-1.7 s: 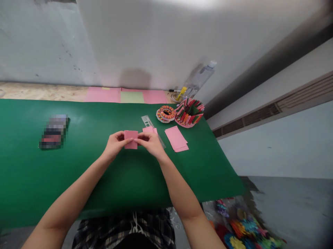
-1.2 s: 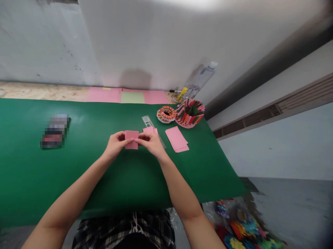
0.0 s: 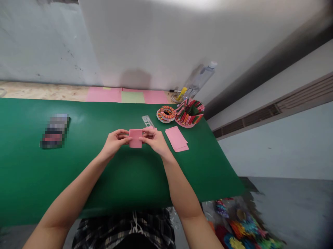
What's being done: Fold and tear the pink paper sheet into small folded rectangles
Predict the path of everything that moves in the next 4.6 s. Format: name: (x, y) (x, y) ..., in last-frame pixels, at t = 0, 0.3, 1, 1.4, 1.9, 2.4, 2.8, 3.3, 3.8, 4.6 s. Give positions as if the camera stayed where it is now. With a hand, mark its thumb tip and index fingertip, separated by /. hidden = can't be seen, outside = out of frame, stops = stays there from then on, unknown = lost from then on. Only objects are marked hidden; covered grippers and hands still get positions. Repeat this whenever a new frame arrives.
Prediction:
small folded pink paper: (135, 138) (135, 137) (136, 138) (139, 137) (136, 136) (132, 136) (133, 136) (135, 130) stops
pink paper sheet: (176, 137) (176, 137) (176, 137) (176, 137) (176, 137) (175, 138) (175, 140) (163, 130) (136, 148) (133, 138)
left hand: (133, 138)/(129, 135) (132, 138)/(128, 137) (134, 141)/(134, 129) (135, 146)/(137, 129) (133, 144)/(135, 128) (127, 140)/(129, 129) (128, 140)/(131, 129) (128, 138)/(130, 131) (120, 131)/(126, 129) (136, 140)/(136, 135)
right hand: (138, 139)/(139, 132) (138, 138)/(139, 131) (140, 137)/(140, 131) (142, 136)/(142, 130) (148, 131)/(148, 128) (171, 139)/(183, 136) (175, 139)/(181, 134) (164, 129)/(166, 123) (140, 142)/(141, 143) (135, 143)/(135, 135)

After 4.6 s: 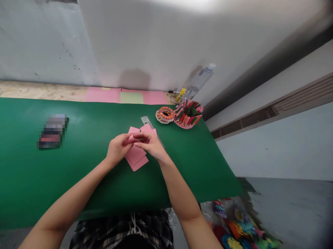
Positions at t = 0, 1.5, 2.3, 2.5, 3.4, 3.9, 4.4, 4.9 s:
left hand: (135, 141)/(135, 136) (133, 139)/(132, 135) (134, 138)/(132, 135) (134, 138)/(132, 136) (134, 139)/(132, 136) (134, 139)/(132, 136) (133, 139)/(132, 136) (132, 139)/(128, 136)
right hand: (134, 144)/(134, 136) (133, 140)/(134, 137) (134, 140)/(134, 137) (134, 140)/(134, 137) (134, 140)/(135, 135) (135, 140)/(136, 136) (135, 140)/(135, 136) (139, 138)/(139, 134)

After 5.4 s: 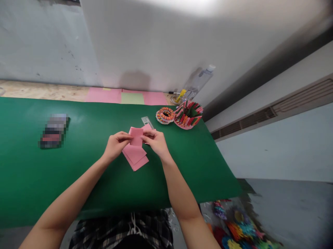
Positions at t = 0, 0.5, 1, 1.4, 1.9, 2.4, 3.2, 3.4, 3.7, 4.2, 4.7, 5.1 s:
pink paper sheet: (136, 137) (136, 138) (137, 138) (137, 138) (138, 138) (149, 132) (148, 132) (147, 129) stops
pink paper sheet: (135, 154) (135, 154) (135, 154) (135, 154) (135, 154) (135, 154) (135, 154) (141, 149) (141, 147) (128, 137) (131, 138) (131, 138)
left hand: (131, 139)/(133, 139) (132, 140)/(134, 132) (136, 144)/(136, 133) (137, 145)/(137, 132) (135, 148)/(135, 125) (138, 152)/(139, 139) (140, 153)/(137, 139) (140, 153)/(140, 141) (140, 149)/(143, 144) (130, 135)/(127, 133) (133, 137)/(130, 135) (133, 138)/(129, 135)
right hand: (140, 137)/(141, 133) (140, 137)/(140, 134) (142, 136)/(142, 133) (142, 136)/(143, 133) (143, 136)/(143, 133) (155, 131)/(154, 127) (155, 130)/(155, 126) (154, 131)/(155, 126) (154, 130)/(153, 126) (134, 139)/(135, 135) (135, 139)/(136, 138) (137, 135)/(135, 138)

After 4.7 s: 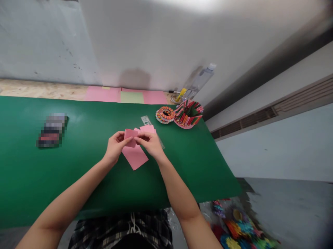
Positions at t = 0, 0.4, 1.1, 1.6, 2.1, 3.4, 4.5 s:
pink paper sheet: (131, 138) (130, 138) (130, 138) (131, 140) (133, 140) (137, 137) (137, 139)
left hand: (133, 137)/(129, 134) (132, 137)/(129, 135) (133, 138)/(129, 135) (135, 140)/(130, 137) (134, 140)/(132, 139) (132, 140)/(133, 140) (135, 142)/(136, 132)

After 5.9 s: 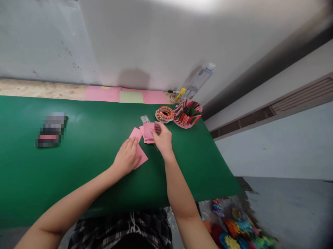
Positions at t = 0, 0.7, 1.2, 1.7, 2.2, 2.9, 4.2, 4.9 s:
pink paper sheet: (140, 157) (141, 157) (142, 156) (141, 150) (129, 139) (132, 139) (133, 139) (136, 141)
left hand: (138, 153)/(138, 138) (141, 155)/(143, 144) (144, 158)/(142, 146) (143, 154)/(149, 147) (132, 137)/(128, 132) (135, 139)/(132, 136) stops
right hand: (151, 129)/(153, 122) (151, 130)/(155, 119) (150, 130)/(152, 121) (146, 130)/(148, 123) (133, 140)/(136, 136) (136, 137)/(137, 137) (137, 137)/(137, 138) (139, 139)/(141, 142)

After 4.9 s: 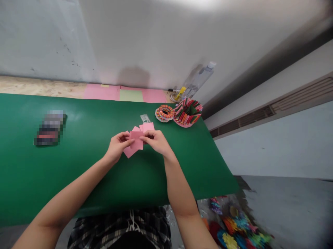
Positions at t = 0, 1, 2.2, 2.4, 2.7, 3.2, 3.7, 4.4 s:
pink paper sheet: (136, 140) (137, 138) (138, 139) (138, 139) (138, 138) (147, 130) stops
pink paper sheet: (129, 151) (129, 151) (129, 151) (129, 151) (129, 151) (134, 145) (136, 143) (130, 138)
left hand: (135, 140)/(132, 136) (133, 140)/(134, 139) (135, 145)/(136, 133) (135, 145)/(137, 132) (134, 148)/(137, 130) (135, 149)/(130, 134) (135, 146)/(137, 140) (133, 137)/(131, 134)
right hand: (139, 138)/(141, 140) (140, 135)/(141, 138) (140, 136)/(141, 137) (140, 136)/(141, 137) (142, 135)/(143, 136) (152, 127)/(151, 127) (153, 128)/(157, 120) (131, 141)/(132, 136)

